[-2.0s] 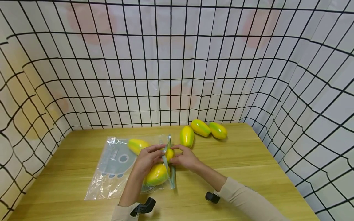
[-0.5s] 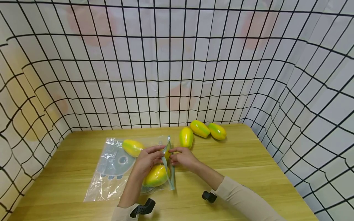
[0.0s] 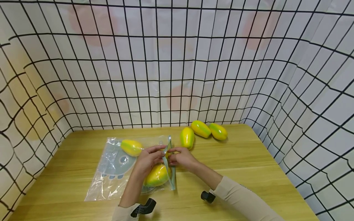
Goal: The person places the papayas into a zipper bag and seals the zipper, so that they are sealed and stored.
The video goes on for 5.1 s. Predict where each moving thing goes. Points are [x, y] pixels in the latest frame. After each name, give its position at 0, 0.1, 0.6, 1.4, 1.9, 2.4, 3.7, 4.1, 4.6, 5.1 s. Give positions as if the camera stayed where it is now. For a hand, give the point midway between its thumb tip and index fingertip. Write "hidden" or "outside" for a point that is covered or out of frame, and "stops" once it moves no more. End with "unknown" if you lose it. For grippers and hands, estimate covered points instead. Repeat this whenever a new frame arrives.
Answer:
yellow-green papaya: [188, 138] [188, 138] [188, 138] [188, 138] [187, 138] [187, 138] [188, 138] [188, 138] [185, 142] [186, 147]
right hand: [171, 154] [171, 154] [172, 153] [190, 137] [192, 136] [191, 135] [191, 136] [192, 136] [190, 140] [190, 145]

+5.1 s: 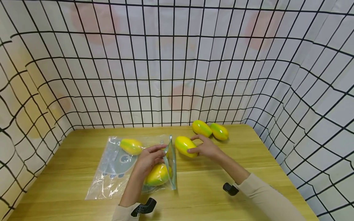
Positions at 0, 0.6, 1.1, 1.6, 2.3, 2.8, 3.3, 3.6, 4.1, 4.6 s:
yellow-green papaya: [157, 175] [157, 175] [157, 175] [157, 175] [155, 176] [152, 178] [147, 179] [142, 180] [136, 179] [136, 179]
yellow-green papaya: [186, 147] [185, 152] [184, 157] [184, 164] [182, 167] [178, 170] [174, 171] [172, 172] [167, 173] [167, 173]
right hand: [191, 145] [190, 148] [191, 151] [191, 157] [188, 160] [184, 163] [181, 164] [178, 166] [173, 166] [178, 168]

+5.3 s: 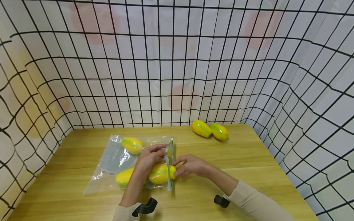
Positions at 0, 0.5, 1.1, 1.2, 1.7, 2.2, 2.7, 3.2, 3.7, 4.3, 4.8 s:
yellow-green papaya: [131, 177] [128, 177] [124, 177] [124, 177] stops
yellow-green papaya: [163, 174] [159, 175] [156, 177] stops
right hand: [176, 169] [175, 171] [173, 172] [173, 173] [172, 175] [180, 158] [197, 140] [206, 128] stops

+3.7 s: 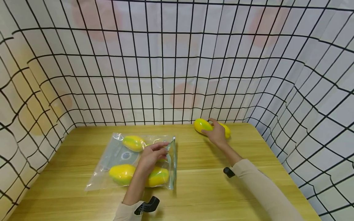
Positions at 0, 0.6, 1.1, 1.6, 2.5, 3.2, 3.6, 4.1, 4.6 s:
yellow-green papaya: [204, 127] [203, 127] [203, 127] [203, 127] [204, 128] [202, 129] [198, 131] [194, 139] [189, 150]
right hand: [208, 124] [207, 124] [206, 126] [206, 127] [208, 127] [206, 129] [203, 131] [198, 138] [193, 148]

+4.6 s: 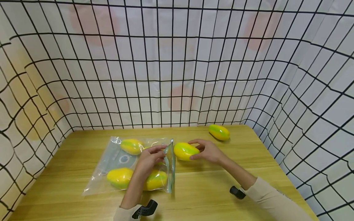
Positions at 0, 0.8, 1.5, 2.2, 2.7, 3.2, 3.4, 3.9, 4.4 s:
yellow-green papaya: [132, 147] [132, 147] [127, 147] [124, 148] [122, 150] stops
yellow-green papaya: hidden hidden [147, 148] [146, 147] [144, 148] [143, 148] [143, 148] [141, 150] [140, 151]
yellow-green papaya: [186, 152] [180, 160] [175, 160] [171, 159] [170, 159] [168, 159] [168, 159] [164, 157] [161, 153]
right hand: [191, 150] [184, 157] [178, 158] [174, 158] [172, 157] [173, 158] [174, 159] [171, 159] [170, 158]

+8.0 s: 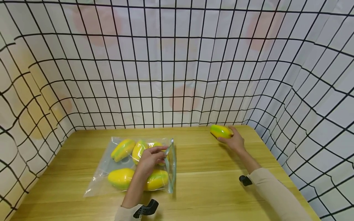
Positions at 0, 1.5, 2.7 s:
yellow-green papaya: [221, 132] [220, 132] [200, 139]
right hand: [227, 132] [225, 132] [207, 138]

